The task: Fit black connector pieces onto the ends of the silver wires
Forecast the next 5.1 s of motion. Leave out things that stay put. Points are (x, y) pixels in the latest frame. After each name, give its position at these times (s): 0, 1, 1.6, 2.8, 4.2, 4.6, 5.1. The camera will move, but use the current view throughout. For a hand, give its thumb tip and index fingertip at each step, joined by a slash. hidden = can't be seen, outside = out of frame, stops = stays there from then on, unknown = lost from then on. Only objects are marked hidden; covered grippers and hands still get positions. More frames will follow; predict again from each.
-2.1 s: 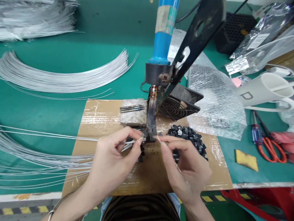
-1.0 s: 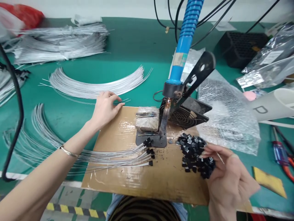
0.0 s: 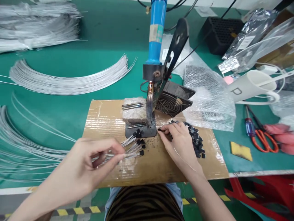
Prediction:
thin solder wire: (185, 161) (187, 156) (177, 165) (177, 165) (180, 161) (178, 160) (178, 159)
pair of silver wires: (67, 138) (50, 151) (78, 149) (87, 147) (94, 144) (98, 141) (98, 140)
left hand: (115, 141)/(113, 138) (137, 151)/(139, 157) (140, 150)/(141, 157) (144, 150)/(145, 157) (142, 147)/(143, 152) (144, 146)/(146, 153) (145, 146)/(147, 151)
right hand: (161, 131)/(161, 132) (167, 144)/(167, 143) (151, 152)/(150, 153) (148, 153)/(147, 157) (155, 144)/(151, 141) (152, 144)/(148, 143) (151, 144)/(148, 142)

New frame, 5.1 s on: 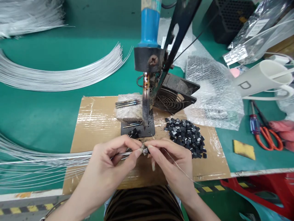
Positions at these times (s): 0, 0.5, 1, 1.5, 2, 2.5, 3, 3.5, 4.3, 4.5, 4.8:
thin solder wire: (178, 166) (185, 178) (174, 163) (172, 155) (173, 151) (174, 153) (174, 154) (174, 154) stops
pair of silver wires: (69, 159) (68, 156) (68, 150) (71, 143) (71, 141) (69, 140) (67, 141) (65, 141) (64, 141) stops
black connector piece: (146, 150) (148, 146) (143, 139) (146, 131) stops
left hand: (141, 150)/(144, 156) (142, 147)/(142, 153) (139, 140)/(141, 145) (140, 133)/(142, 136) (139, 131)/(142, 132) (140, 131)/(142, 134) stops
right hand: (148, 148)/(144, 146) (166, 143)/(152, 134) (162, 146)/(163, 156) (159, 139)/(163, 150) (159, 136)/(162, 147) (160, 136)/(163, 147) (159, 137)/(163, 148) (159, 137)/(163, 147) (158, 138)/(161, 147) stops

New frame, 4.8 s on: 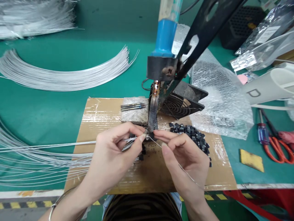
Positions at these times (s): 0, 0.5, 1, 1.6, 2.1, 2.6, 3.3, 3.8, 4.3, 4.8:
thin solder wire: (179, 164) (177, 164) (175, 164) (173, 166) (172, 166) (171, 166) (171, 166) (171, 166) (186, 152) (209, 148)
pair of silver wires: (70, 144) (70, 144) (68, 144) (69, 144) (68, 144) (67, 144) (67, 144) (67, 144) (62, 151) (38, 177)
black connector piece: (151, 136) (151, 136) (151, 136) (151, 137) (151, 137) (151, 138) (151, 138) (151, 138) (146, 140) hidden
left hand: (145, 137)/(147, 140) (145, 138)/(146, 141) (145, 137)/(147, 142) (145, 137)/(147, 142) (145, 137)/(147, 142) (145, 138)/(147, 142) (145, 138)/(147, 142) (145, 139)/(147, 143) (134, 145)/(138, 148) (123, 155)/(123, 145)
right hand: (163, 146)/(166, 155) (162, 145)/(166, 154) (160, 147)/(164, 155) (160, 148)/(163, 157) (158, 150)/(161, 156) (158, 150)/(160, 155) (158, 150)/(160, 154) (158, 150)/(160, 155) (182, 145)/(185, 153) (215, 149)/(216, 156)

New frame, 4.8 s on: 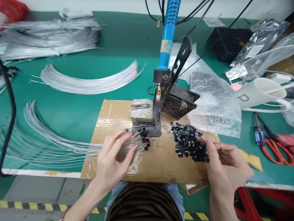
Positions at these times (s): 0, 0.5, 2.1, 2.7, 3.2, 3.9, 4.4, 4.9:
thin solder wire: (204, 141) hidden hidden hidden hidden (237, 175) (203, 171) (169, 167)
pair of silver wires: hidden hidden hidden hidden (80, 102) (48, 102) (81, 134) (87, 137)
small bunch of silver wires: hidden hidden (74, 98) (75, 98) (92, 100) (87, 99) stops
left hand: (131, 145)/(132, 135) (122, 148)/(129, 149) (141, 79)/(140, 71) (139, 81)/(140, 74) (124, 91)/(122, 85) (108, 90)/(107, 95) (120, 148)/(113, 158) (123, 151)/(118, 161)

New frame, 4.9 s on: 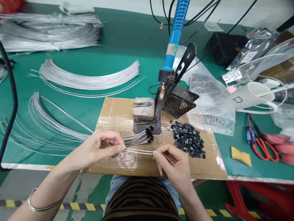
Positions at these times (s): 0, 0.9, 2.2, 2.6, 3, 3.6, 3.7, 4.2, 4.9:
thin solder wire: (169, 161) (184, 145) (173, 147) (174, 148) stops
pair of silver wires: (92, 131) (101, 125) (104, 123) (103, 123) stops
left hand: (126, 145)/(121, 155) (151, 146)/(149, 152) (151, 144)/(149, 150) (150, 144)/(149, 148) (149, 144)/(150, 147) (149, 142)/(149, 144) (149, 142)/(149, 144) (150, 143)/(149, 147) (149, 145)/(149, 146)
right hand: (154, 151)/(157, 161) (187, 139)/(170, 141) (158, 142)/(156, 146) (159, 141)/(156, 144) (159, 140)/(157, 142) (159, 141)/(155, 140) (158, 142)/(155, 141) (158, 142)/(156, 145) (160, 141)/(157, 144)

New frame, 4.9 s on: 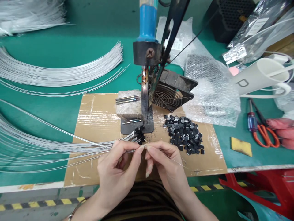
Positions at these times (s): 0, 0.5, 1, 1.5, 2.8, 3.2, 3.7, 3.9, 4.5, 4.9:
thin solder wire: (168, 157) (173, 160) (185, 155) (193, 158) (173, 159) (173, 158) (177, 156) (177, 159) (184, 161) (181, 162)
pair of silver wires: (69, 134) (69, 136) (71, 136) (71, 135) (74, 138) stops
left hand: (139, 150)/(139, 151) (137, 147)/(137, 148) (136, 148)/(138, 148) (138, 149)/(140, 150) (138, 153)/(137, 153) (138, 151)/(137, 151) (138, 150)/(137, 149) stops
right hand: (150, 148)/(147, 150) (153, 143)/(149, 141) (166, 127)/(165, 126) (166, 135)/(166, 132) (148, 149)/(145, 153) (150, 149)/(145, 151) (150, 148)/(145, 150) (157, 143)/(152, 143) (159, 140)/(156, 143) (156, 142)/(152, 142)

